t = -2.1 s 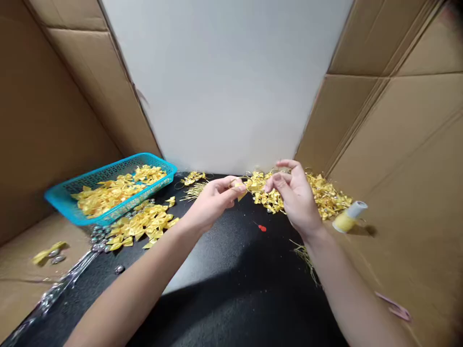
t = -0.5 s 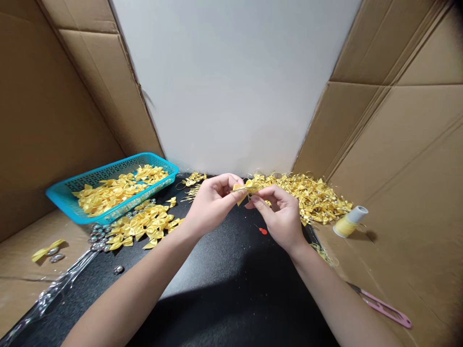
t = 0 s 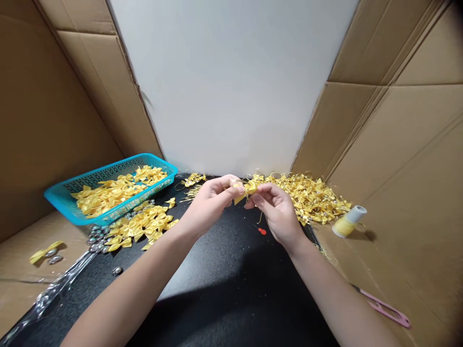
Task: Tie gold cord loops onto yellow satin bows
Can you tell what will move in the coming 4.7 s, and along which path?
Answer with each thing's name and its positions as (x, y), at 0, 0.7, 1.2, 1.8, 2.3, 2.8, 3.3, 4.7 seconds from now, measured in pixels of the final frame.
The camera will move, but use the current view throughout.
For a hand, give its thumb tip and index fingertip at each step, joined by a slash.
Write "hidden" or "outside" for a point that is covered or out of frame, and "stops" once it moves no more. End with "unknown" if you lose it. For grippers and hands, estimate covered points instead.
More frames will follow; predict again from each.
thin gold cord: (259, 214) (251, 190) (247, 185) (249, 192) (245, 186) (238, 184) (239, 182) (233, 182)
right hand: (252, 194)/(254, 196) (257, 194)/(258, 199) (260, 195)/(260, 203) (259, 197)/(260, 206) (258, 196)/(260, 202) (259, 196)/(260, 201) (257, 196)/(259, 202) (257, 199)/(258, 205)

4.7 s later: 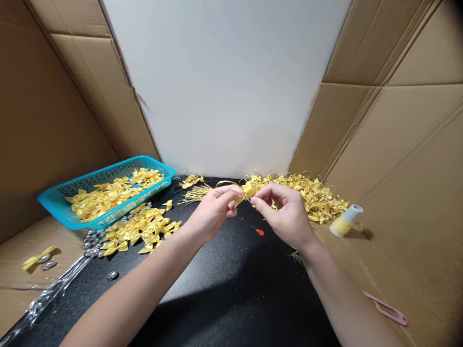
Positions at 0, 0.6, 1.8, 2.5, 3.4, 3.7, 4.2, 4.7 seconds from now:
thin gold cord: (230, 183) (232, 178) (234, 178) (234, 180) (234, 179) (233, 181) (234, 179) (250, 211)

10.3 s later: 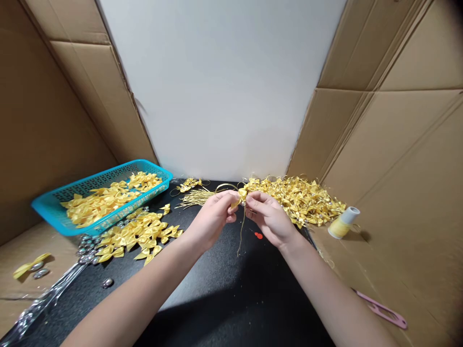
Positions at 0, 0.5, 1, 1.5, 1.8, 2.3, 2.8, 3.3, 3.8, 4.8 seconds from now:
right hand: (245, 198)/(247, 201) (248, 200)/(249, 206) (247, 201)/(248, 207) (244, 200)/(246, 202) (245, 198)/(245, 192) (247, 198)/(243, 201) (252, 197)/(248, 200) (251, 189)/(249, 189) (249, 192)/(245, 190) (248, 204)/(248, 212)

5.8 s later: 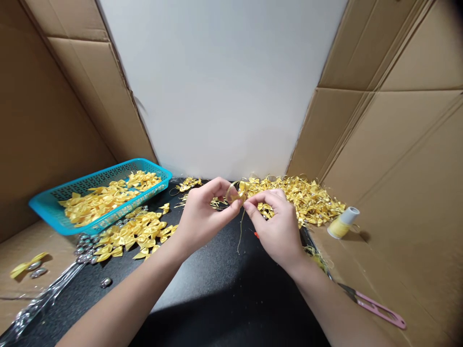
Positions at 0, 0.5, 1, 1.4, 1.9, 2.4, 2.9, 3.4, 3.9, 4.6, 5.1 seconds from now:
thin gold cord: (242, 218) (243, 217) (241, 218) (241, 217) (241, 216) (242, 216) (241, 216) (241, 217) (241, 217) (238, 216) (232, 218)
right hand: (248, 203)/(248, 210) (245, 201)/(247, 208) (245, 202)/(246, 209) (245, 202)/(246, 209) (244, 203)/(245, 209) (243, 203)/(244, 208) (243, 203)/(243, 209) (243, 203)/(244, 208) (242, 205)/(243, 209) (239, 204)/(239, 208) (238, 205)/(238, 208)

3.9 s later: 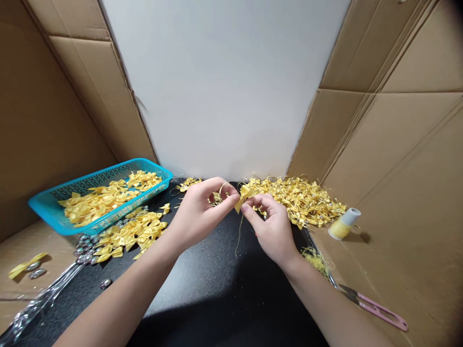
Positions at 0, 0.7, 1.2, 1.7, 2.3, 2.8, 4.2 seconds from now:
yellow satin bow: (243, 197) (244, 196) (244, 195) (242, 196) (240, 195) (236, 195) (235, 203)
thin gold cord: (242, 218) (239, 217) (232, 219) (236, 216) (239, 217) (239, 214) (242, 241)
left hand: (238, 196)/(235, 203) (235, 197)/(234, 201) (235, 198)/(235, 203) (240, 197)/(235, 208) (240, 202)/(237, 209) (237, 197)/(232, 206) (239, 207)/(224, 213)

